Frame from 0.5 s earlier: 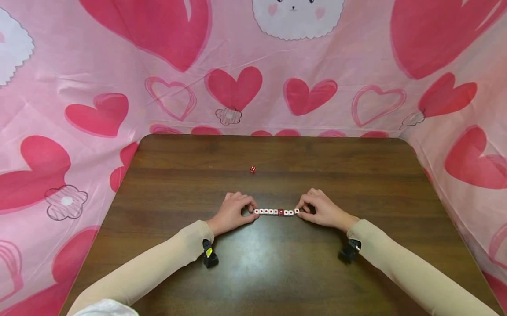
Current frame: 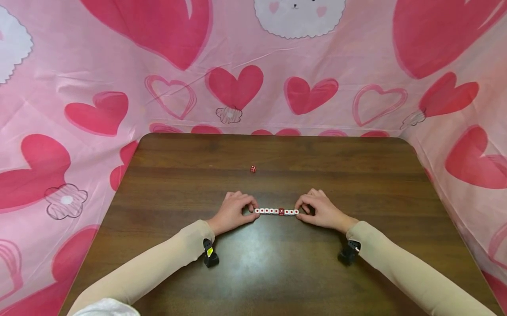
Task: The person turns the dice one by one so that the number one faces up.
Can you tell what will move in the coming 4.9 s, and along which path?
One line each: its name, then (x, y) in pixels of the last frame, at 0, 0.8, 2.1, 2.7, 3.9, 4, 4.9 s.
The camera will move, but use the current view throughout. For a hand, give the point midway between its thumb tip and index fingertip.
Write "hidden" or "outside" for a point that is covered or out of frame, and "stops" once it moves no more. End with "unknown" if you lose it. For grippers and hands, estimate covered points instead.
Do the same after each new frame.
red die: (253, 169) (253, 169) (247, 168) (245, 169) (249, 188) (249, 191) (248, 208)
left hand: (257, 215) (256, 201) (254, 169) (254, 170) (250, 192) (250, 195) (248, 212)

